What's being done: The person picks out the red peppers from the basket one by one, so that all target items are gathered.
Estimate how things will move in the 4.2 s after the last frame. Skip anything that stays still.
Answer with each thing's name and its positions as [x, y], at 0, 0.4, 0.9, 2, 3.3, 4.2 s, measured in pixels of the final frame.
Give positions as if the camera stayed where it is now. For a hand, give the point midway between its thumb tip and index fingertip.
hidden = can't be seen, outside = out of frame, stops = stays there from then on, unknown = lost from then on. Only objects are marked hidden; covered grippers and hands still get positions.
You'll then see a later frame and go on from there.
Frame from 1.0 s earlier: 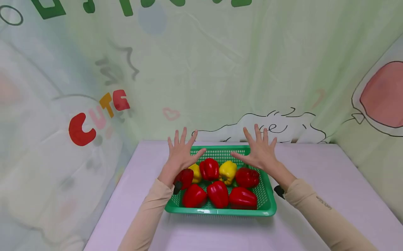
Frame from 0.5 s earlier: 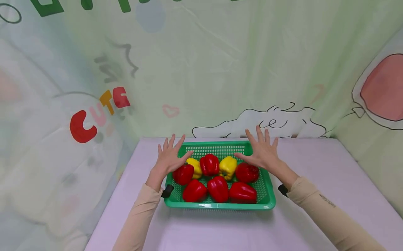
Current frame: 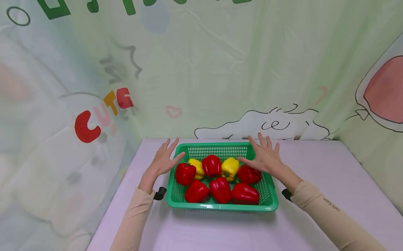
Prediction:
red bell pepper: [185, 174] [185, 174] [185, 174] [184, 173] [219, 143] [278, 141]
left hand: [190, 146] [188, 156] [189, 162] [189, 164] [188, 167] [188, 167]
right hand: [253, 148] [254, 152] [253, 157] [195, 165] [230, 142] [288, 142]

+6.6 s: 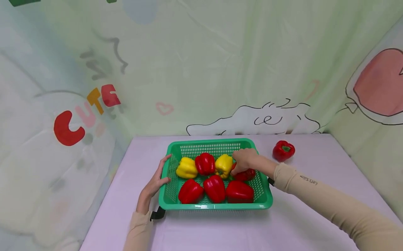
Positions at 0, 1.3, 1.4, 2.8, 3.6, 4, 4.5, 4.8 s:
red bell pepper: [244, 172] [256, 146] [261, 144] [293, 170] [295, 169] [295, 168] [293, 170] [292, 169]
right hand: [243, 168] [266, 139] [272, 138] [303, 169] [306, 169] [307, 167] [303, 166] [303, 163]

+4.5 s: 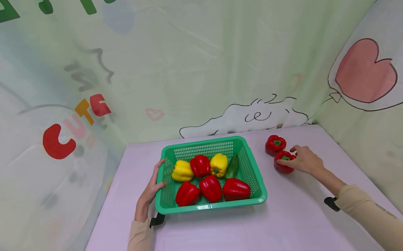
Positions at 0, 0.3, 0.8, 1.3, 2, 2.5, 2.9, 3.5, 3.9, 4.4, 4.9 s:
red bell pepper: [200, 166] [200, 166] [200, 166] [200, 166] [201, 168] [201, 167] [207, 162] [220, 144] [232, 135] [256, 125] [282, 124]
right hand: [295, 158] [294, 155] [258, 139] [211, 157] [204, 162] [207, 161] [213, 160] [227, 143] [240, 131] [264, 120] [292, 119]

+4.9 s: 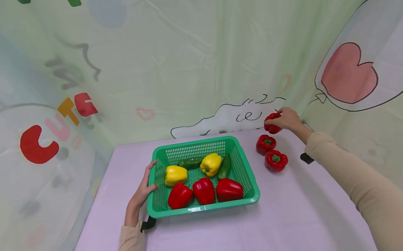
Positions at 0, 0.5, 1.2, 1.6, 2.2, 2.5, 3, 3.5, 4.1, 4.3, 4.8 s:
red bell pepper: [273, 123] [283, 135] [285, 142] stops
red bell pepper: [229, 190] [229, 190] [229, 190] [229, 190] [229, 190] [229, 190] [229, 190] [229, 190] [228, 190] [228, 190] [221, 191]
right hand: [282, 119] [290, 130] [293, 138] [293, 138] [295, 132] [287, 126] [242, 146] [223, 174] [231, 187] [233, 189] [224, 186]

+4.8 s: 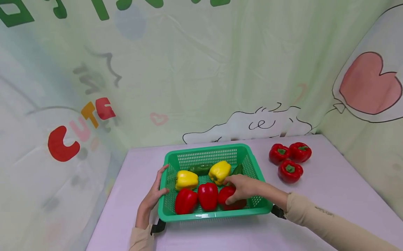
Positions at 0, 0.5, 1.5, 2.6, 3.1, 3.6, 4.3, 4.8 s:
red bell pepper: [231, 198] [227, 198] [232, 186] [266, 151] [300, 148] [322, 159] [313, 167] [312, 166]
right hand: [234, 193] [229, 196] [237, 180] [279, 152] [315, 149] [339, 160] [327, 168] [325, 167]

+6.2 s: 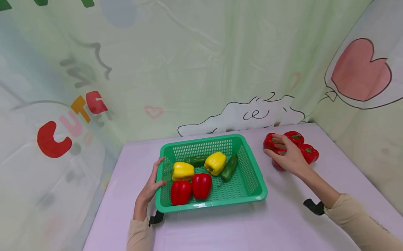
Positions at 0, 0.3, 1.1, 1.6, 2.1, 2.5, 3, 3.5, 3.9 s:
red bell pepper: [201, 186] [201, 186] [201, 187] [201, 190] [201, 189] [205, 183] [221, 170] [274, 148] [303, 155]
right hand: [278, 143] [250, 149] [210, 173] [208, 180] [207, 179] [212, 174] [229, 163] [285, 142] [315, 149]

